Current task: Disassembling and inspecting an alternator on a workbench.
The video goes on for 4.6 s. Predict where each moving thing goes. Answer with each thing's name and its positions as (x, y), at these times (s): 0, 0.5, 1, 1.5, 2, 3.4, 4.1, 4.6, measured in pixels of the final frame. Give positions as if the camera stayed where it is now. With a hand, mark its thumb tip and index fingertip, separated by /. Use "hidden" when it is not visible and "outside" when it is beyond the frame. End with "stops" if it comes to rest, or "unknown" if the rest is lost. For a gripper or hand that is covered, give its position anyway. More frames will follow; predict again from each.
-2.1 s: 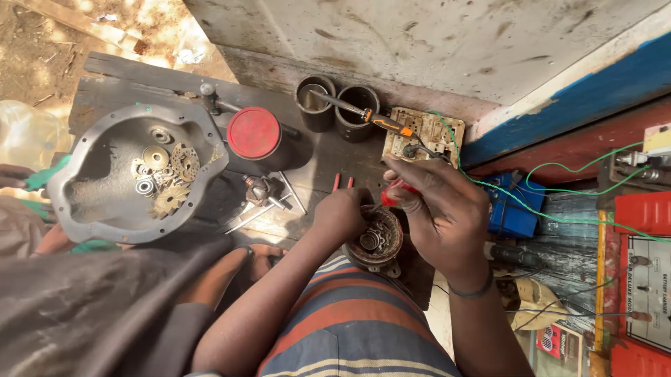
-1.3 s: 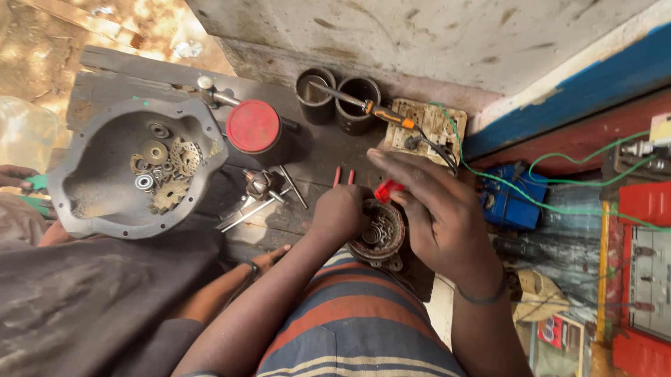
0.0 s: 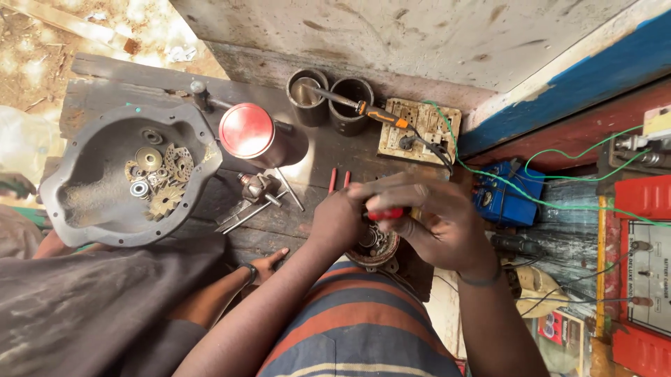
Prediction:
round metal alternator housing with stator: (374, 242) (378, 243) (378, 242) (377, 237) (375, 233) (365, 246) (361, 276) (373, 306)
red-handled screwdriver: (384, 214) (390, 208) (391, 203) (402, 199) (472, 227) (424, 257) (440, 304) (478, 324)
left hand: (368, 218)/(374, 193) (367, 217)/(366, 199) (369, 222)/(366, 202) (370, 215)/(367, 202) (363, 235)/(359, 198) (324, 256)/(333, 215) (318, 286)/(333, 234) (291, 345)/(315, 252)
right hand: (377, 224)/(375, 205) (385, 219)/(399, 189) (382, 214)/(408, 181) (383, 203)/(409, 172) (455, 220)/(451, 208) (398, 253)/(402, 234) (406, 295)/(415, 256) (447, 316)/(439, 266)

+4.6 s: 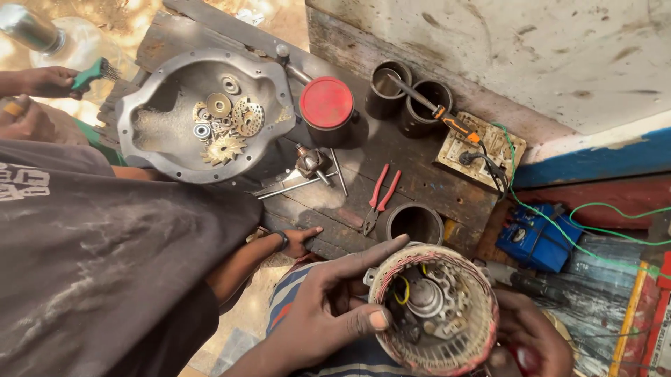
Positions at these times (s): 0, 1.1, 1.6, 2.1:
round metal alternator housing with stator: (433, 309) (488, 321) (471, 321) (452, 318)
left hand: (384, 319)/(399, 239) (416, 292)/(468, 267) (407, 290)/(449, 280) (395, 286)/(437, 293)

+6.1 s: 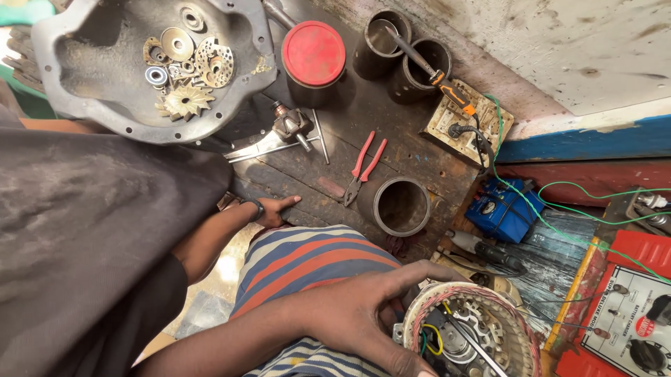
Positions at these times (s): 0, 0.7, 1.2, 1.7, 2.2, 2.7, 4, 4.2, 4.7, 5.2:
round metal alternator housing with stator: (470, 335) (466, 336) (445, 326) (352, 233) (330, 224) (360, 235) (423, 293) (414, 292) (345, 272) (341, 257)
left hand: outside/(463, 293) outside/(459, 289) (396, 376)/(439, 270) (310, 221)/(371, 236) (302, 207)/(362, 232) (316, 194)/(397, 228) (395, 303)/(404, 235) (393, 309)/(399, 228) (337, 225)/(353, 215) (319, 214)/(352, 214)

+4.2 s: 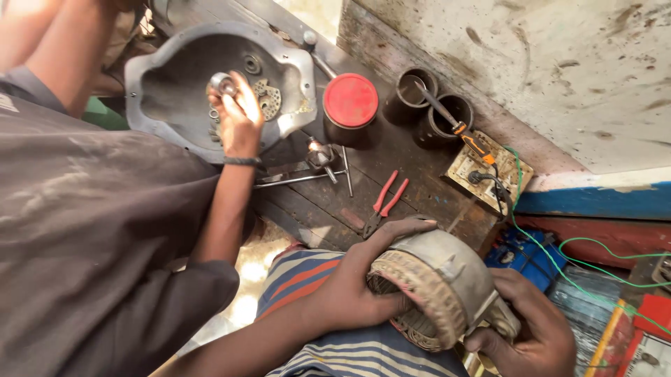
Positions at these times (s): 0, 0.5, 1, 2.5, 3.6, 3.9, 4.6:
round metal alternator housing with stator: (435, 288) (373, 264) (369, 253) (379, 259) (393, 272) (397, 273) (412, 295)
left hand: (416, 297)/(427, 225) (367, 227)/(382, 220) (351, 216)/(381, 220) (349, 281)/(361, 205) (324, 270)/(379, 214) (332, 270)/(385, 214) (364, 313)/(415, 246)
right hand: (466, 336)/(478, 280) (379, 309)/(395, 285) (367, 316)/(399, 245) (396, 327)/(441, 227) (382, 334)/(445, 246) (385, 334)/(456, 249) (426, 354)/(473, 254)

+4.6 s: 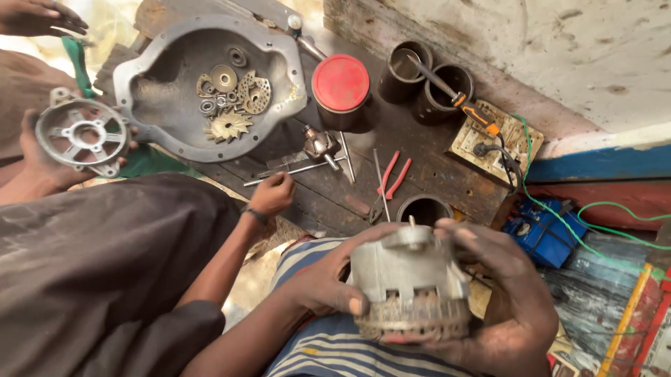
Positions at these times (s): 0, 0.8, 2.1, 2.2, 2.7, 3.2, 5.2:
round metal alternator housing with stator: (409, 285) (424, 253) (428, 284) (434, 290) (437, 285) (434, 286) (491, 289)
left hand: (359, 309)/(411, 233) (405, 286)/(402, 207) (414, 346)/(418, 238) (418, 350)/(427, 242) (425, 346)/(425, 244) (423, 342)/(417, 240) (496, 366)/(484, 237)
right hand: (426, 345)/(466, 237) (397, 307)/(480, 224) (458, 353)/(478, 224) (448, 355)/(458, 225) (436, 344)/(467, 236) (430, 333)/(462, 238) unknown

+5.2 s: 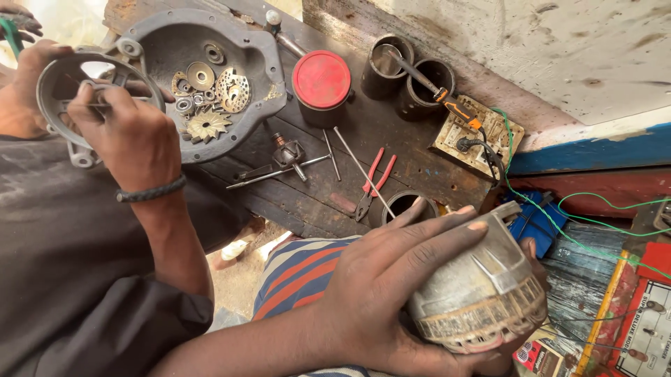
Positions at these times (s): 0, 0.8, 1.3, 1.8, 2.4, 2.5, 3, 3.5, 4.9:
round metal alternator housing with stator: (477, 285) (424, 289) (411, 296) (406, 296) (402, 293) (401, 292) (400, 283) (401, 282) (470, 271)
left hand: (483, 364)/(468, 232) (413, 340)/(424, 241) (371, 305)/(414, 242) (365, 295)/(411, 241) (377, 288)/(409, 244) (375, 285)/(408, 243) (375, 269)/(402, 231) (420, 313)/(398, 232) (451, 275)/(445, 218)

